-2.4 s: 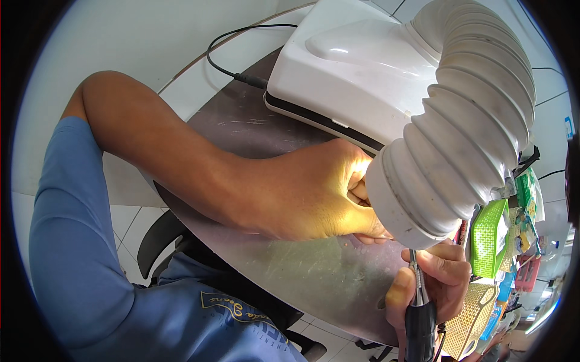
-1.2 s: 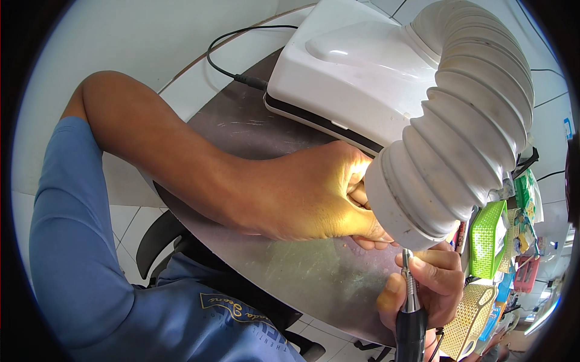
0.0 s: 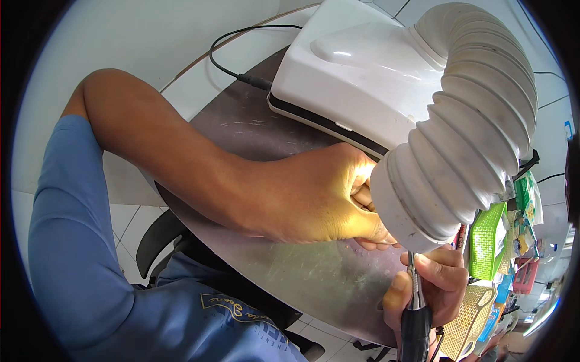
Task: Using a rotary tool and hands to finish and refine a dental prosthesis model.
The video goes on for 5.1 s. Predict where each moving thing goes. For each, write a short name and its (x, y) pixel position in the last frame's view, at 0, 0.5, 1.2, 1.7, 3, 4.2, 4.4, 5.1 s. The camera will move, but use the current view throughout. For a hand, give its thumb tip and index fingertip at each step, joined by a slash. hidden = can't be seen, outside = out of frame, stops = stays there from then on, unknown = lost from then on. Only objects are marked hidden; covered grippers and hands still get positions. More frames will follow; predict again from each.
left hand: (389, 233)/(391, 225) (389, 232)/(398, 216) (392, 233)/(402, 219) (389, 233)/(391, 225) (392, 230)/(405, 220) (394, 232)/(403, 224) (392, 230)/(396, 224) (391, 231)/(381, 232)

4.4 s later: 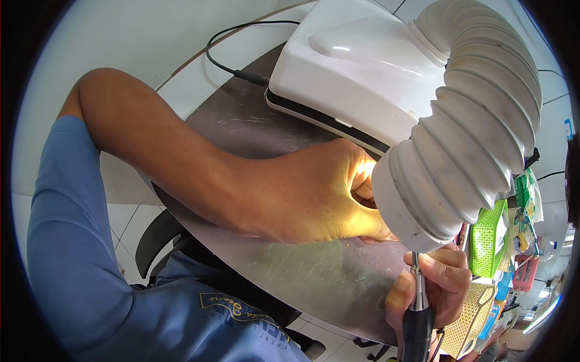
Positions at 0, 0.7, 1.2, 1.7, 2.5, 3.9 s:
black rotary handpiece: (419, 328) (413, 333) (418, 329) (415, 330) (422, 325) (492, 258)
left hand: (394, 229)/(398, 223) (393, 230)/(383, 231) (394, 228)/(375, 231) (398, 227)/(381, 230) (405, 226)/(381, 230) (356, 237)/(372, 230)
right hand: (398, 278)/(429, 258) (392, 281)/(419, 263) (398, 279)/(425, 260) (397, 281)/(423, 261) (401, 276)/(430, 256) (484, 265)/(475, 265)

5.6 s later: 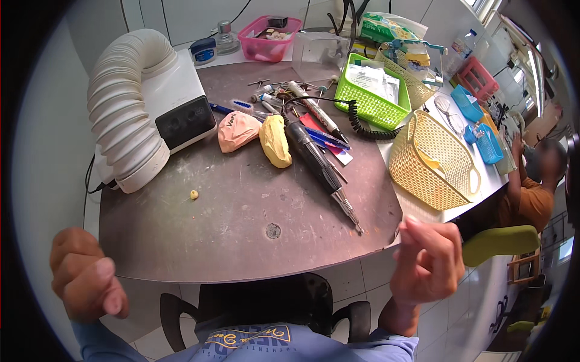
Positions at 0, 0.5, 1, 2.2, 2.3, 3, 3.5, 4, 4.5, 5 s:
yellow dental arch model: (430, 163) (430, 163) (430, 163) (431, 153) (431, 153) (447, 141) (436, 161) (429, 154) stops
small white dental crown bridge: hidden hidden hidden hidden hidden hidden hidden hidden (445, 136) (238, 226)

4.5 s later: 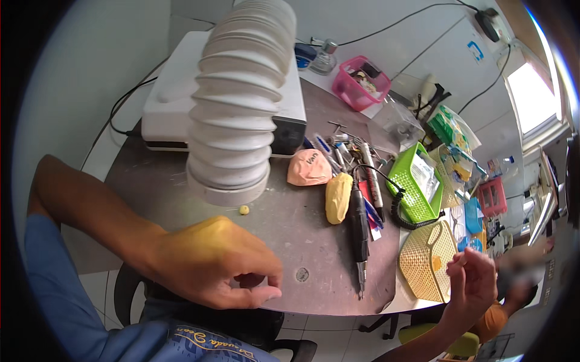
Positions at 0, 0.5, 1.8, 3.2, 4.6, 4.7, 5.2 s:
yellow dental arch model: (437, 263) (437, 263) (437, 263) (437, 263) (388, 274) (351, 262) (319, 244)
small white dental crown bridge: (456, 258) (286, 263) (286, 264) (255, 250) (277, 238) stops
left hand: (272, 298)/(268, 286) (272, 261)/(272, 264) (274, 266)/(274, 264) (257, 259)/(276, 250) (276, 252)/(287, 234) (273, 248)/(288, 229) (273, 245)/(282, 231)
right hand: (449, 260)/(461, 249) (272, 270)/(302, 257) (283, 272)/(303, 261) (471, 273)/(463, 272) (399, 270)/(403, 252) (358, 259)/(360, 241) (305, 250)/(317, 214)

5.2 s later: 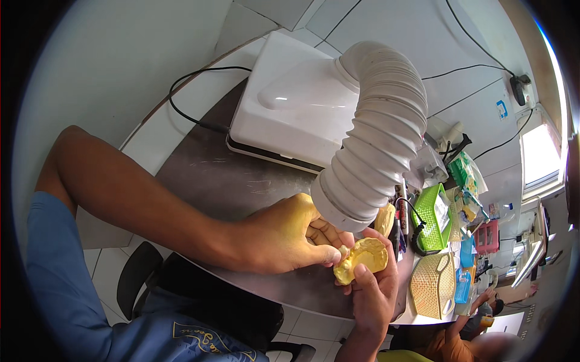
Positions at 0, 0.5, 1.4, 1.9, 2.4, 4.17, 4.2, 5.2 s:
yellow dental arch model: (362, 259) (361, 274) (365, 259) (360, 259) (357, 260) (355, 263) stops
left hand: (343, 259)/(347, 247) (351, 242)/(338, 239) (350, 240)/(349, 234) (355, 246)/(346, 235) (354, 251)/(346, 241) (355, 256)/(346, 243) (355, 256)/(346, 243) (357, 255)/(343, 251)
right hand: (360, 264)/(367, 234) (339, 277)/(388, 253) (401, 264)/(374, 235) (366, 275)/(394, 241) (344, 278)/(391, 242) (331, 276)/(383, 249) (331, 277)/(382, 249) (340, 286)/(378, 248)

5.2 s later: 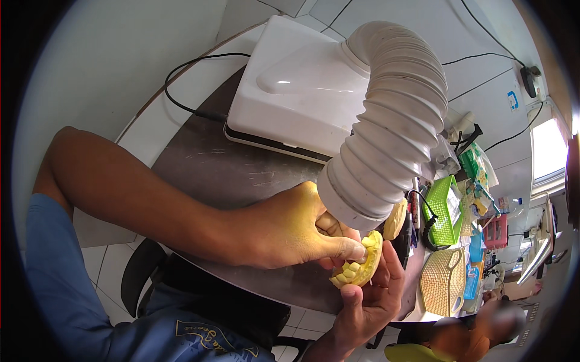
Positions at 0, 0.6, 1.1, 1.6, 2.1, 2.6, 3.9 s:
yellow dental arch model: (362, 264) (365, 266) (369, 272) (351, 272) (352, 270) (351, 278) (353, 281)
small white dental crown bridge: (362, 256) (365, 259) (372, 269) (362, 273) (361, 268) hidden (356, 278)
left hand: (367, 254)/(352, 248) (363, 263)/(353, 256) (361, 274)/(360, 261) (349, 263)/(355, 254) (354, 260)/(358, 252) (332, 279)/(340, 267) (330, 282)/(357, 272)
right hand: (348, 287)/(388, 245) (335, 285)/(395, 250) (332, 283)/(400, 255) (332, 286)/(375, 259) (330, 285)/(367, 264) (332, 284)/(362, 271) (335, 289)/(385, 261)

